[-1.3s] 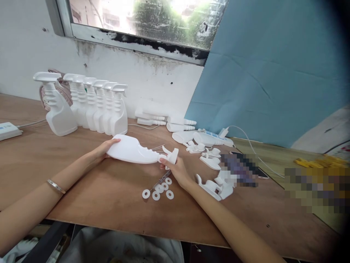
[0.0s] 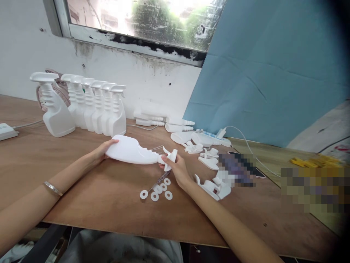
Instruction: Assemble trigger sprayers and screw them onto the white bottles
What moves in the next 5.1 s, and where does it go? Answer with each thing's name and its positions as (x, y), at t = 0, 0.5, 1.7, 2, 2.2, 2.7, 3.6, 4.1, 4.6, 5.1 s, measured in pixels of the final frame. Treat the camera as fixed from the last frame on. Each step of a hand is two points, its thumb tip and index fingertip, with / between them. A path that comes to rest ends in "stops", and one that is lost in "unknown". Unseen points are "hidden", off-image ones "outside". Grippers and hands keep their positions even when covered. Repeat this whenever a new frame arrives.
white plastic bottle: (129, 150) (129, 150) (129, 143) (129, 144) (131, 145) (130, 150) (128, 155) (133, 152) (130, 141) (125, 140)
white trigger sprayer head: (170, 158) (171, 157) (171, 158) (172, 157) (172, 157) (172, 157) (174, 154) (175, 153) (168, 156) (166, 158)
left hand: (120, 141)/(123, 142) (122, 142)/(123, 140) (113, 132)/(115, 130) (116, 138)/(120, 132) (114, 146)/(120, 131) (114, 134)/(121, 136) (119, 148)/(125, 138) (122, 151)/(126, 138) (115, 142)/(118, 143) (114, 142)/(115, 143)
right hand: (163, 156)/(165, 154) (161, 159)/(165, 154) (162, 158)/(167, 154) (165, 156)/(166, 153) (167, 154)/(165, 154) (165, 155)/(166, 153) (168, 153)/(169, 151) (168, 154)/(168, 147) (170, 150)/(160, 158) (169, 151)/(159, 161)

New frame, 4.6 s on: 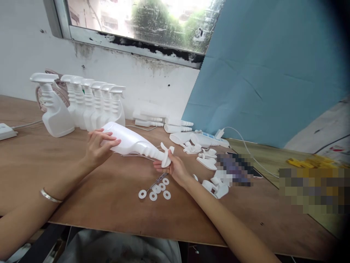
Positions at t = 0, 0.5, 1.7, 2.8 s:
white plastic bottle: (129, 141) (124, 140) (103, 129) (83, 127)
white trigger sprayer head: (167, 156) (164, 158) (115, 80) (74, 71)
left hand: (114, 142)/(117, 143) (113, 143)/(114, 143) (125, 98)/(124, 93) (93, 85)/(91, 83)
right hand: (168, 150)/(158, 158) (167, 151)/(158, 161) (150, 179)/(151, 180) (149, 182)/(152, 182)

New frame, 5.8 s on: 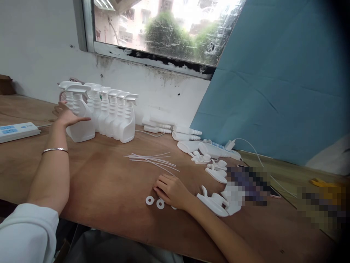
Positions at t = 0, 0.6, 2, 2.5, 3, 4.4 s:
white ring washer: (150, 200) (150, 200) (150, 200) (150, 199) (151, 181) (157, 175)
white trigger sprayer head: (212, 202) (212, 202) (212, 202) (211, 202) (183, 173) (154, 179)
right hand: (156, 188)/(157, 189) (156, 189)/(158, 189) (204, 182)/(206, 180) (205, 204)/(205, 191) (181, 176)/(184, 168) (155, 184)/(154, 171)

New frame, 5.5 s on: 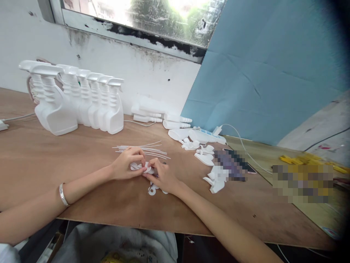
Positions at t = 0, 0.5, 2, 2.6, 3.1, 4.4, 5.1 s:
right hand: (146, 174)/(148, 167) (145, 176)/(147, 170) (146, 172)/(148, 170) (147, 174)/(149, 161) (161, 156)/(159, 154) (156, 156)/(157, 158) (154, 158)/(155, 161)

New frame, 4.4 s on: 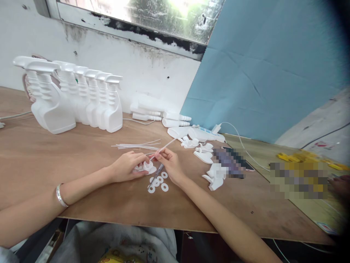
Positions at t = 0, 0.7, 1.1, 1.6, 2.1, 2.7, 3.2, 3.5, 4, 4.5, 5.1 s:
thin white dip tube: (169, 144) (171, 146) (171, 141) (167, 135) (164, 132) (162, 131) (165, 132) (167, 134) (168, 134) (165, 132) (167, 134)
right hand: (156, 154)/(157, 156) (153, 156)/(155, 159) (152, 158)/(152, 160) (150, 159)/(150, 163) (149, 160)/(151, 164) (148, 160)/(150, 164) (149, 158)/(150, 161) (149, 159)/(150, 162) (158, 158)/(152, 156) (197, 130)/(200, 124) (190, 138)/(194, 127)

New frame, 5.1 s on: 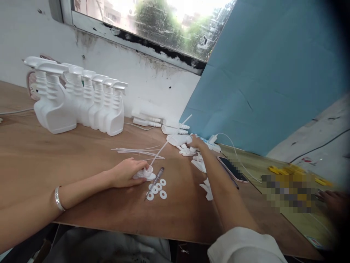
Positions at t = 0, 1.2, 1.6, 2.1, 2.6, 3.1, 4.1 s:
thin white dip tube: (168, 142) (169, 141) (169, 142) (162, 147) hidden hidden hidden
white plastic bottle: (197, 142) (283, 98) (281, 104) (238, 101) (182, 132) (175, 135) (177, 136)
left hand: (146, 179)/(148, 171) (146, 179)/(147, 172) (146, 179)/(147, 172) (146, 180)/(147, 173) (146, 179)/(147, 166) (147, 179)/(148, 166) (149, 172)/(147, 164)
right hand: (188, 146)/(192, 135) (312, 104)/(328, 96) (316, 108)/(319, 111) (265, 90)/(269, 94) (185, 113)/(198, 108) (180, 117)/(191, 110) (185, 126)/(183, 107)

